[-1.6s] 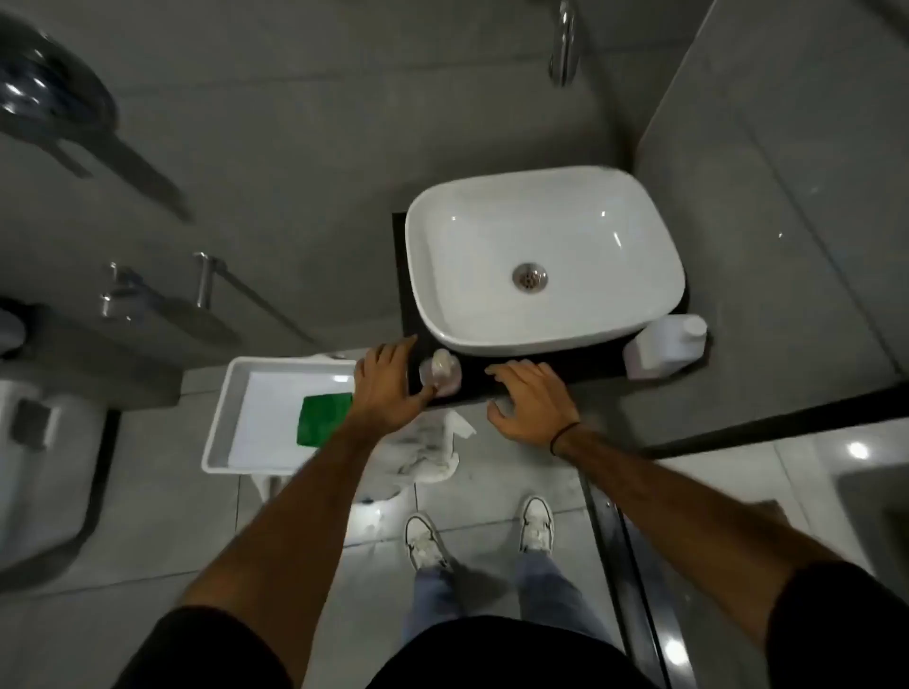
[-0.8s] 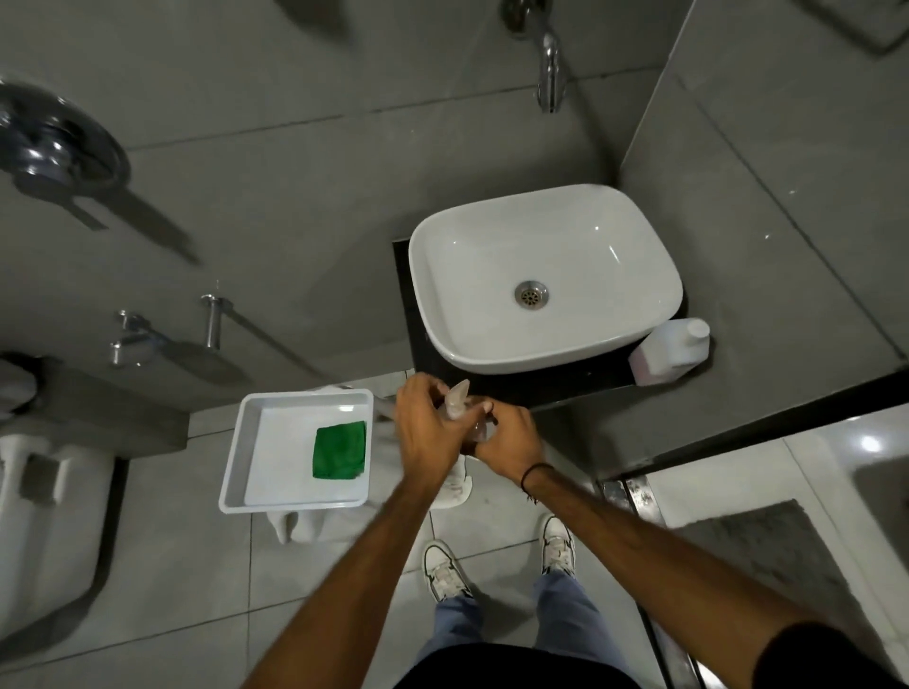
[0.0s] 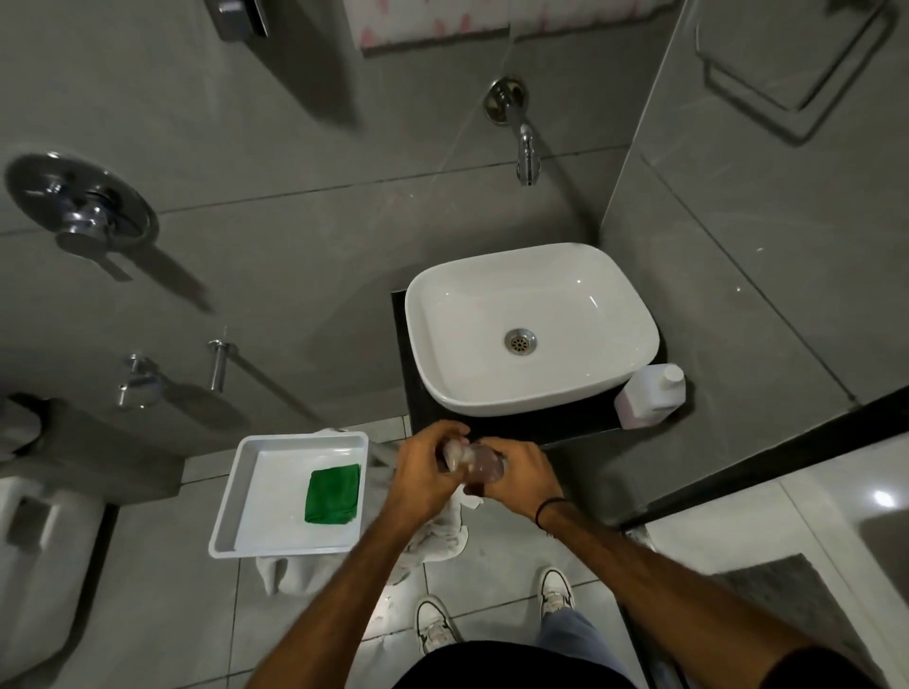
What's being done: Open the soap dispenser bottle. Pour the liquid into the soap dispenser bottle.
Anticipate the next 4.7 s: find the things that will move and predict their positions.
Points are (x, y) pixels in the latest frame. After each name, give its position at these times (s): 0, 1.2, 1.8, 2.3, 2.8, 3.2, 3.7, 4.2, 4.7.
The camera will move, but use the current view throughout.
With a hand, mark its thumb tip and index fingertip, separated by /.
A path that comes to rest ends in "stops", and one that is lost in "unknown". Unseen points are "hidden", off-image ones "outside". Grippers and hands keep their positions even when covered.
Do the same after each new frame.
small clear soap dispenser bottle: (481, 463) (543, 424) stops
white plastic refill bottle: (649, 396) (649, 396) (649, 396) (651, 394) (640, 400) (644, 414) (655, 441) (666, 480) (641, 469)
small white screw cap: (672, 375) (672, 375) (672, 375) (672, 375) (675, 386) (677, 396) (680, 408) (608, 417) (601, 417)
left hand: (468, 466)/(466, 428) (448, 454)/(450, 441) (495, 494)/(485, 487) (659, 411)/(656, 383) (678, 382)/(651, 362) (685, 414)/(676, 371) (690, 414)/(665, 406) (612, 423)/(600, 419) (564, 472)/(547, 471)
right hand: (461, 491)/(473, 451) (538, 447)/(548, 421) (583, 476)/(588, 465) (655, 441)/(680, 402) (663, 398)/(657, 394) (647, 427)/(665, 407) (650, 460)/(676, 437) (665, 493)/(696, 465) (646, 494)/(669, 456)

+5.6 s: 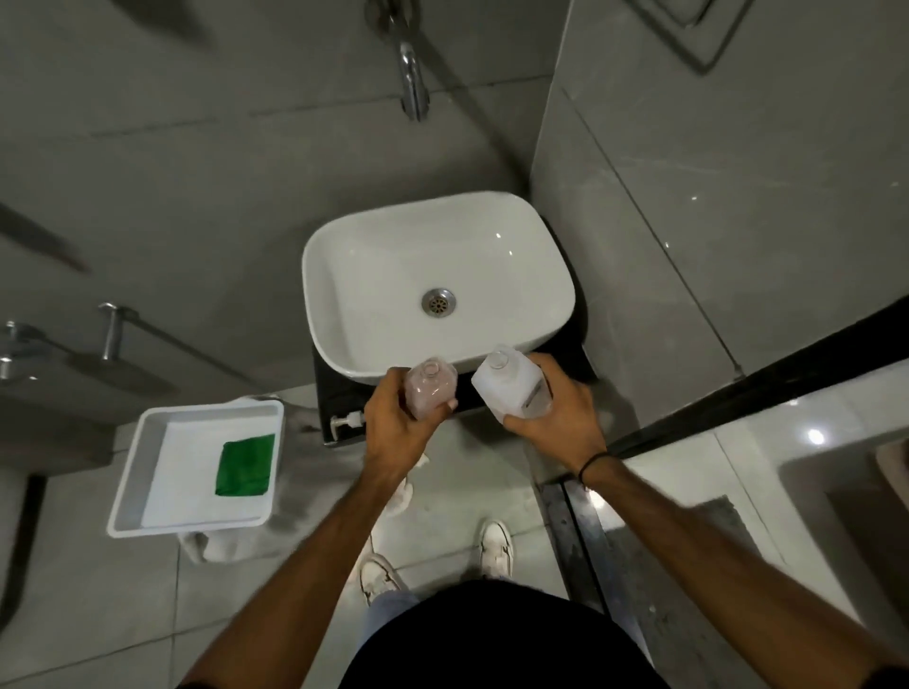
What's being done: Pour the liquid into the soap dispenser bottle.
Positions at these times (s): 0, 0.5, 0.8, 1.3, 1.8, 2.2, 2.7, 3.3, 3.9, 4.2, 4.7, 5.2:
small clear soap dispenser bottle: (429, 388) (312, 316) (300, 301) (309, 296) (316, 294) (322, 295) (323, 292) stops
white plastic refill bottle: (511, 385) (408, 255) (389, 230) (390, 217) (392, 210) (398, 204) (399, 202) stops
left hand: (455, 400)/(421, 381) (346, 330)/(300, 295) (336, 320)/(288, 287) (344, 313)/(299, 280) (352, 311)/(308, 277) (358, 311)/(314, 277) (359, 308)/(316, 273) (362, 308)/(321, 272) stops
right hand: (502, 420)/(521, 361) (406, 300)/(399, 215) (401, 269)/(366, 190) (408, 258)/(366, 185) (416, 249)/(367, 183) (423, 246)/(373, 184) (430, 243)/(374, 182) (435, 243)/(380, 182) (433, 247)/(379, 187) stops

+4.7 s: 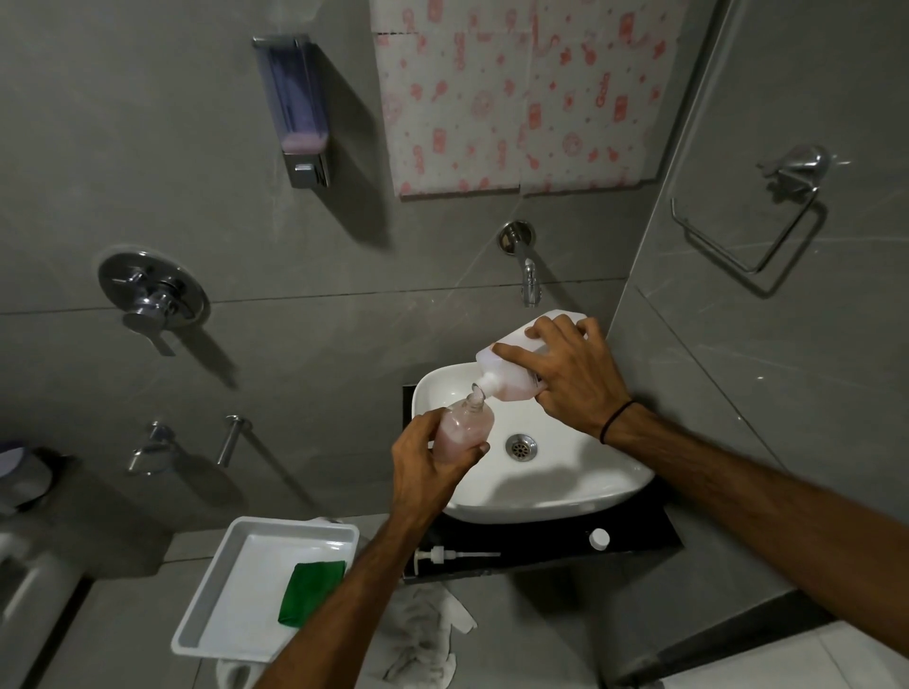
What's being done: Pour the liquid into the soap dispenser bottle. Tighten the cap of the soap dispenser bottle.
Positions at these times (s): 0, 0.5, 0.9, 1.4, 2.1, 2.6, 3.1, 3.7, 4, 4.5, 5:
small clear soap dispenser bottle: (463, 429) (464, 429) (466, 430) (467, 432) (469, 432) (524, 476) (557, 526) (550, 557) (541, 565) (509, 570) (503, 570)
white plastic refill bottle: (521, 358) (523, 358) (524, 358) (525, 358) (525, 368) (609, 451) (663, 517) (656, 520) stops
left hand: (485, 446)/(455, 413) (487, 447)/(456, 414) (490, 447)/(458, 414) (490, 448)/(458, 415) (492, 450)/(462, 417) (545, 494)/(520, 458) (578, 547)/(555, 511) (572, 581)/(540, 541) (561, 595)/(539, 549) (500, 606)/(492, 537) (433, 562)/(435, 545)
right hand: (549, 399)/(510, 352) (550, 396)/(511, 352) (554, 397)/(511, 353) (552, 395)/(511, 353) (551, 394)/(512, 351) (595, 477)/(625, 424) (642, 538)/(689, 521) (615, 612)/(631, 575) (552, 599)/(548, 541) (500, 599)/(510, 555) (493, 597)/(508, 563)

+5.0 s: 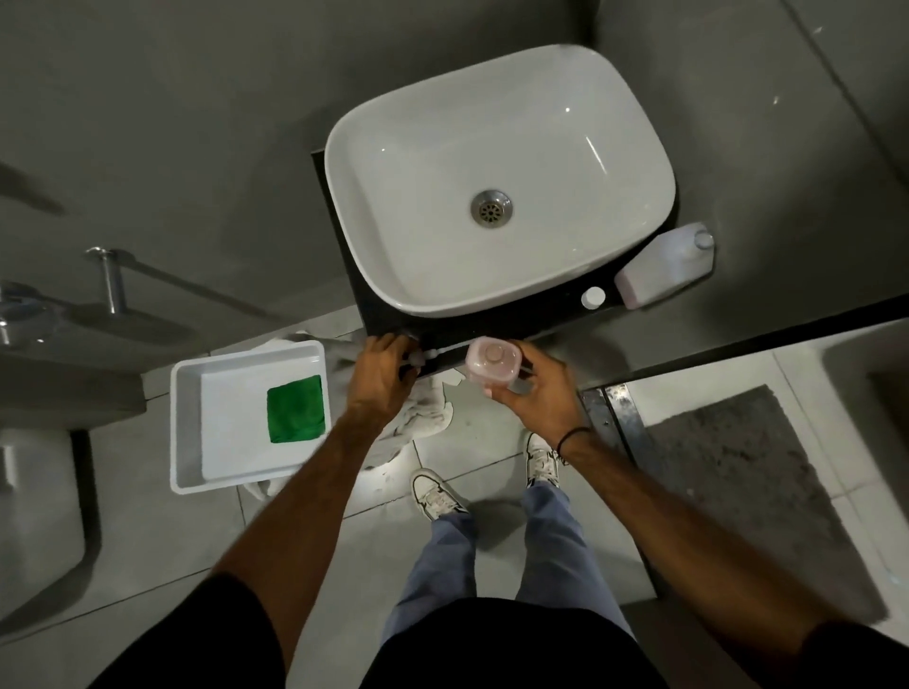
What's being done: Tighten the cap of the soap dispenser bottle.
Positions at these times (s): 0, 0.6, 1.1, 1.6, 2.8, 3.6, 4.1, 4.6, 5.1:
small clear soap dispenser bottle: (493, 362) (480, 351) (473, 333) (499, 325) (493, 338) (496, 344) (474, 362) (452, 364) (450, 363)
white dispenser pump cap with tube: (422, 357) (374, 358) (457, 323) (486, 307) (487, 327) (482, 338) (450, 360) (414, 365) (425, 362)
left hand: (411, 368)/(410, 349) (381, 353)/(375, 328) (445, 325)/(438, 300) (454, 307)/(456, 283) (430, 327)/(450, 301) (455, 324)/(426, 313) (423, 355)/(434, 329) (410, 360)/(408, 313) (429, 320)/(387, 341)
right hand: (486, 392)/(498, 353) (475, 379)/(478, 330) (454, 362)/(458, 308) (466, 358)/(472, 308) (471, 363)/(469, 313) (467, 371)/(466, 316) (460, 386)/(451, 336) (444, 387)/(450, 354) (437, 387)/(443, 347)

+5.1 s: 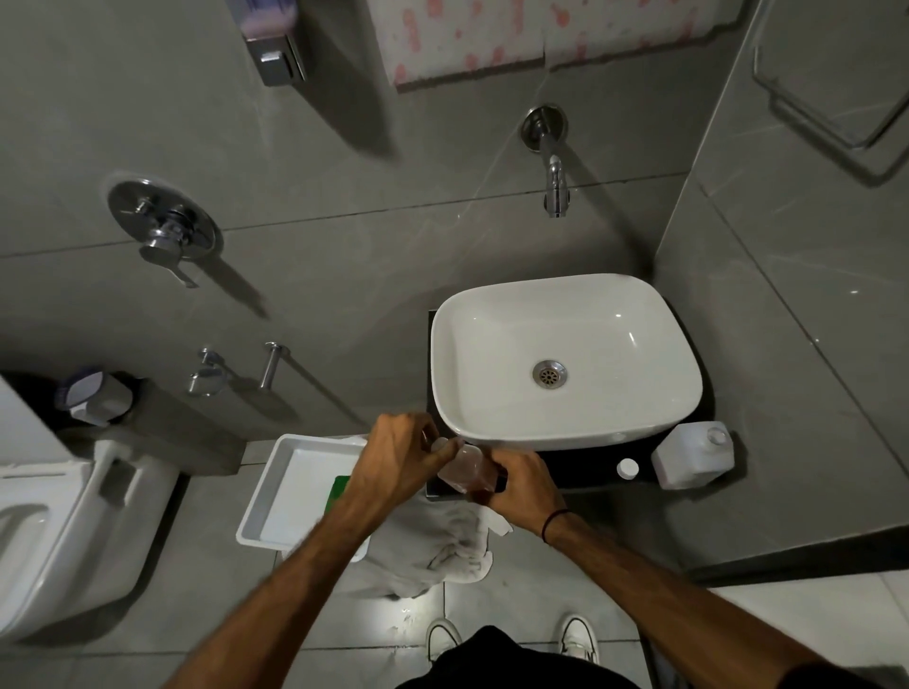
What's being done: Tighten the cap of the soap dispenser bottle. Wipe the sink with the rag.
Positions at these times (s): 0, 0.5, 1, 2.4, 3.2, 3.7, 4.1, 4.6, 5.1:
white dispenser pump cap with tube: (442, 449) (452, 468) (453, 460) stops
white plastic refill bottle: (693, 455) (693, 455) (693, 455) (676, 472) (608, 472) (608, 474) (540, 507) (321, 518) (277, 495)
small white screw cap: (628, 469) (628, 469) (628, 469) (672, 452) (628, 456) (599, 458) (528, 497) (300, 510) (265, 487)
left hand: (465, 436)/(433, 445) (451, 502)/(455, 460) (446, 494)/(440, 452) (671, 462)/(666, 442) (604, 471)/(601, 420) (627, 489)/(595, 444) (562, 527)/(524, 498) (341, 523)/(305, 517) (295, 500)/(265, 491)
right hand: (462, 496)/(476, 467) (463, 498)/(467, 461) (466, 492)/(474, 461) (666, 504)/(686, 451) (612, 515)/(617, 458) (613, 514)/(609, 461) (569, 550)/(567, 463) (484, 525)/(513, 469) (480, 525)/(518, 472)

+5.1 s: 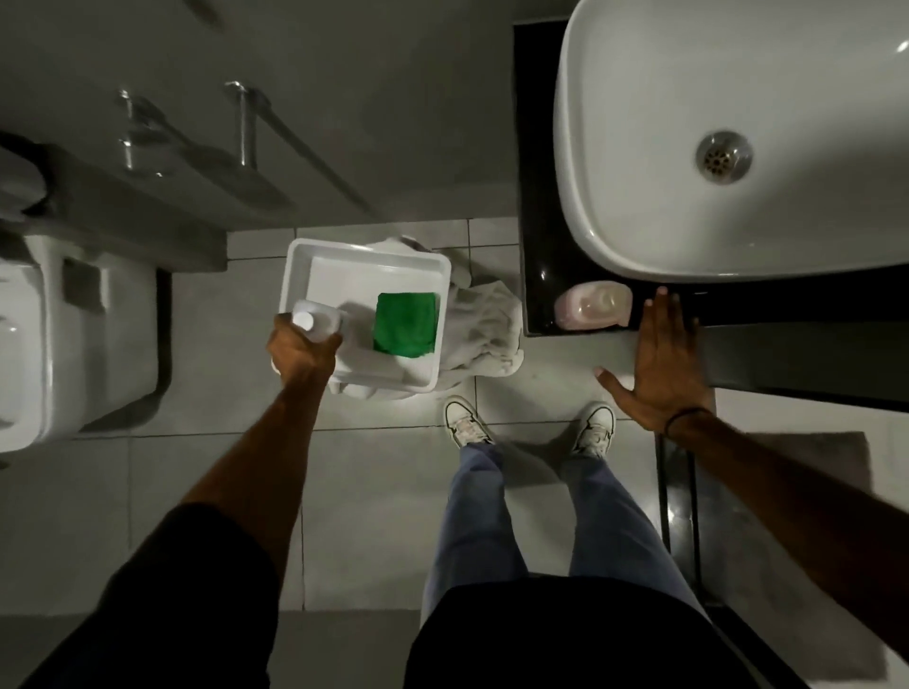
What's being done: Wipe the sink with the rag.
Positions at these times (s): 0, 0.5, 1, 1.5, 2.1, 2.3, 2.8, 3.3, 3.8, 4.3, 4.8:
small clear soap dispenser bottle: (591, 305) (591, 305) (591, 305) (591, 305) (600, 304) (594, 304) (518, 301) (480, 309) (577, 310) (583, 311) (582, 302)
white dispenser pump cap with tube: (606, 301) (606, 301) (606, 301) (606, 301) (610, 298) (602, 299) (513, 293) (467, 303) (566, 301) (571, 301) (571, 289)
green rag: (406, 324) (406, 324) (408, 329) (645, 428) outside (897, 293) (706, 314) (565, 327) (787, 314) (842, 327) (670, 390)
left hand: (344, 332)/(300, 321) (397, 336)/(381, 334) (412, 333)/(386, 327) (636, 435)/(614, 428) (622, 332)/(599, 290) (616, 332)/(594, 277) (549, 324)/(511, 283) (513, 333)/(469, 296) (607, 329)/(559, 297) (613, 325)/(568, 294) (583, 339)/(543, 290)
right hand: (598, 368)/(652, 304) (601, 367)/(654, 304) (606, 372)/(655, 300) (659, 414)/(647, 413) outside (879, 327)/(885, 273) (683, 351)/(684, 293) (574, 359)/(536, 320) (798, 351)/(764, 298) (818, 365)/(816, 309) (682, 390)/(662, 364)

